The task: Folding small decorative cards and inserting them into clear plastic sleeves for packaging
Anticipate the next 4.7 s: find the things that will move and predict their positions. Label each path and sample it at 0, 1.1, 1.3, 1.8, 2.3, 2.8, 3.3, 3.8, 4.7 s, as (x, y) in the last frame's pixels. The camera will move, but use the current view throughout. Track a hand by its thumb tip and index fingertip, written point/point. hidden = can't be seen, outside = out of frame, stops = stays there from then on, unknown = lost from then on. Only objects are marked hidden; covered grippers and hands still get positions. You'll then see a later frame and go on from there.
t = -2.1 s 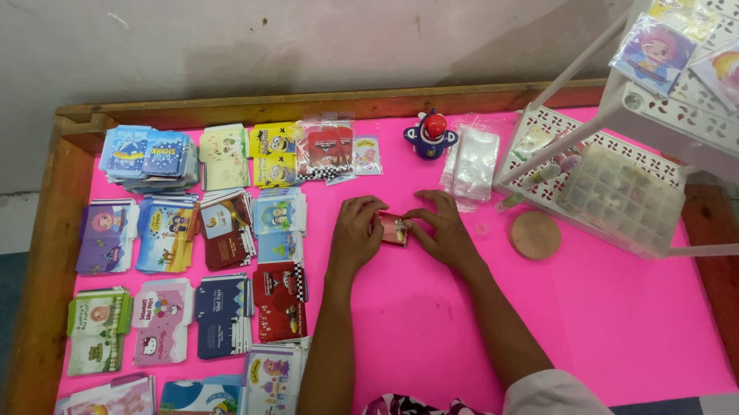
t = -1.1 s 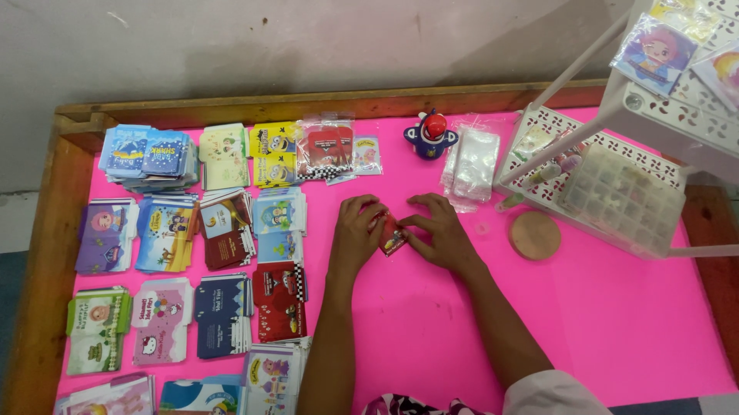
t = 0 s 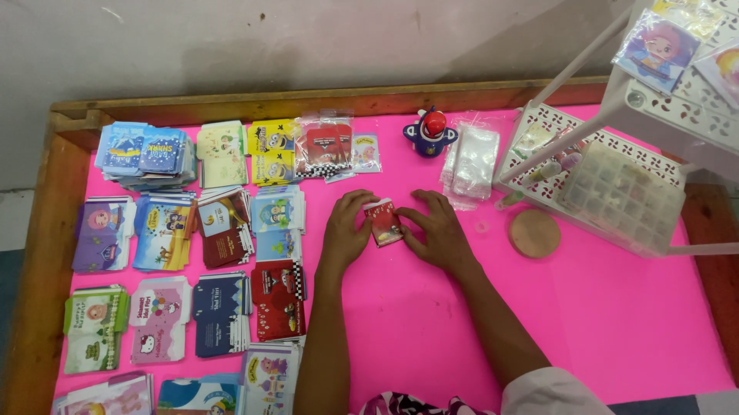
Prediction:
left hand: (369, 222)/(378, 201) (379, 244)/(384, 201) (379, 248)/(386, 201) (379, 247)/(383, 193) (380, 247)/(385, 194) (382, 236)/(381, 198) (383, 236)/(382, 209) (393, 240)/(383, 212) (392, 237)/(391, 203)

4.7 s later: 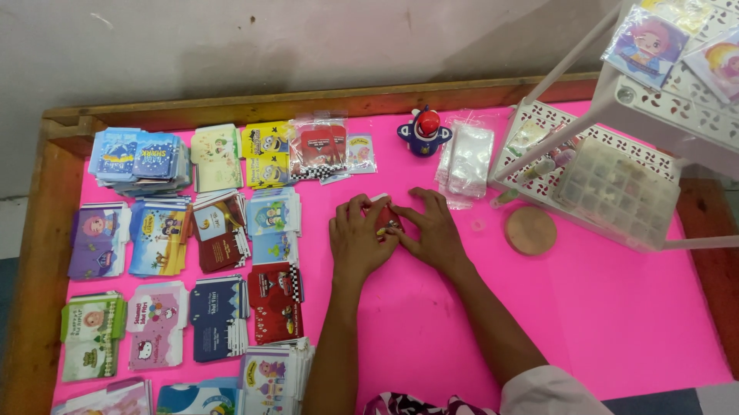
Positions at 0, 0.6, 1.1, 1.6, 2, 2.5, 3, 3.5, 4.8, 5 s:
red card with checkered edge: (385, 219) (385, 218) (386, 217) (385, 214) (397, 227) (400, 231) (399, 234) (388, 226) stops
left hand: (389, 236)/(387, 202) (389, 237)/(385, 203) (387, 237)/(386, 200) (385, 240)/(383, 188) (390, 216)/(380, 195) (389, 218)/(386, 218) (387, 221)/(384, 223) (375, 211)/(370, 216) (383, 215)/(381, 214) (383, 216)/(379, 217)
right hand: (393, 231)/(395, 209) (403, 222)/(411, 230) (404, 222)/(413, 228) (394, 221)/(399, 207) (401, 219)/(400, 212) (398, 222)/(397, 217) (399, 225)/(399, 220) (406, 218)/(407, 215) (395, 221)/(396, 212) (399, 218)/(398, 217)

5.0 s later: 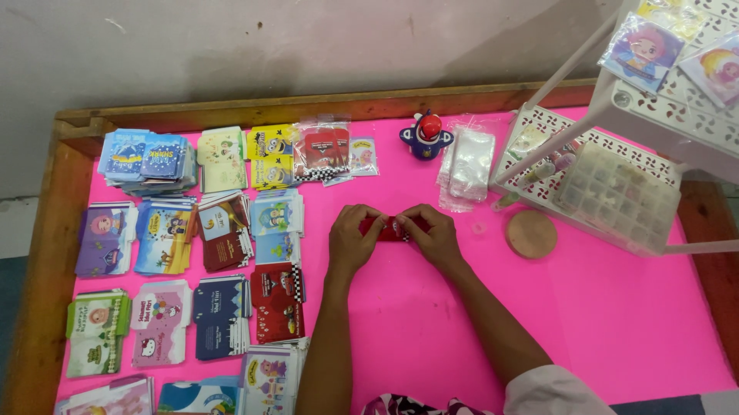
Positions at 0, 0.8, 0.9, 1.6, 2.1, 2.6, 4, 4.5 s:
red card with checkered edge: (387, 228) (393, 236) (394, 236) (389, 224) (398, 212) (409, 230) (403, 222) (403, 220)
left hand: (384, 220)/(379, 220) (387, 221)/(384, 221) (389, 221)/(386, 222) (375, 213)/(372, 217) (394, 223)/(380, 204) (391, 230)/(386, 228) (380, 215)/(374, 219) (388, 219)/(383, 219)
right hand: (399, 222)/(399, 220) (397, 227)/(398, 222) (397, 227)/(397, 224) (419, 214)/(414, 211) (410, 215)/(408, 208) (401, 222)/(403, 210) (410, 213)/(415, 203) (414, 210)/(417, 203)

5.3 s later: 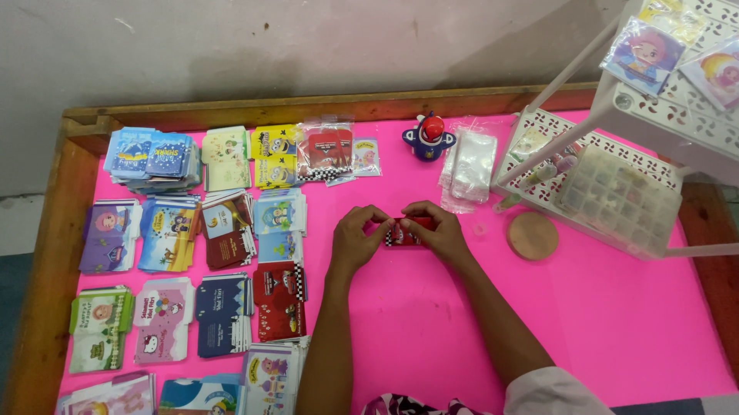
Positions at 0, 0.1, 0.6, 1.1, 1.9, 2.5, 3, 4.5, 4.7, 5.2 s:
red card with checkered edge: (408, 232) (406, 233) (405, 230) (407, 219) (377, 214) (377, 216) (376, 217) (419, 211) (422, 211) (400, 233)
clear plastic sleeve: hidden hidden hidden hidden (475, 157) (471, 161) (467, 166) (403, 223) (401, 219) (363, 216)
left hand: (391, 224)/(386, 225) (390, 225)/(385, 226) (388, 220)/(383, 222) (394, 224)/(386, 216) (364, 206)/(363, 201) (367, 209)/(366, 203) (365, 209)/(365, 204) (392, 210)/(381, 197) (410, 223)/(384, 218) (380, 204)/(341, 191)
right hand: (401, 225)/(403, 214) (403, 227)/(405, 222) (411, 220)/(414, 218) (407, 219)/(411, 211) (453, 191)/(459, 179) (449, 194)/(454, 200) (442, 199)/(445, 203) (418, 210)/(420, 204) (420, 208)/(423, 202) (398, 233)/(399, 228)

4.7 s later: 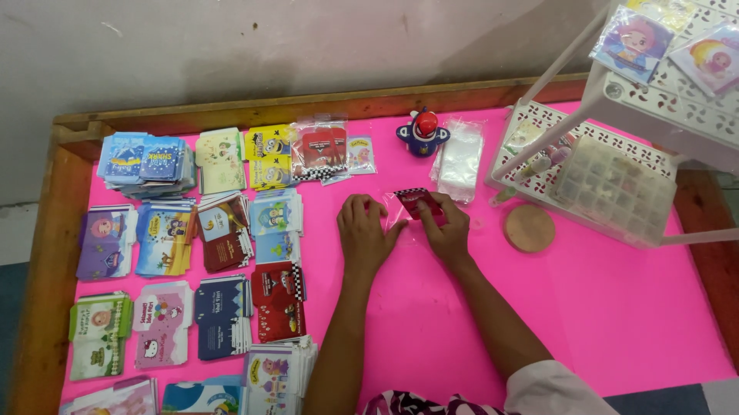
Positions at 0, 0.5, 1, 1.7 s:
red card with checkered edge: (419, 206) (398, 229) (400, 214) (400, 217)
clear plastic sleeve: (398, 216) (360, 214) (357, 200) (352, 202)
left hand: (408, 219)/(382, 215) (377, 201)/(338, 189) (365, 202)/(338, 183) (362, 197)/(338, 187)
right hand: (418, 204)/(420, 198) (396, 230)/(397, 224) (402, 217)/(403, 207) (402, 214)/(402, 209)

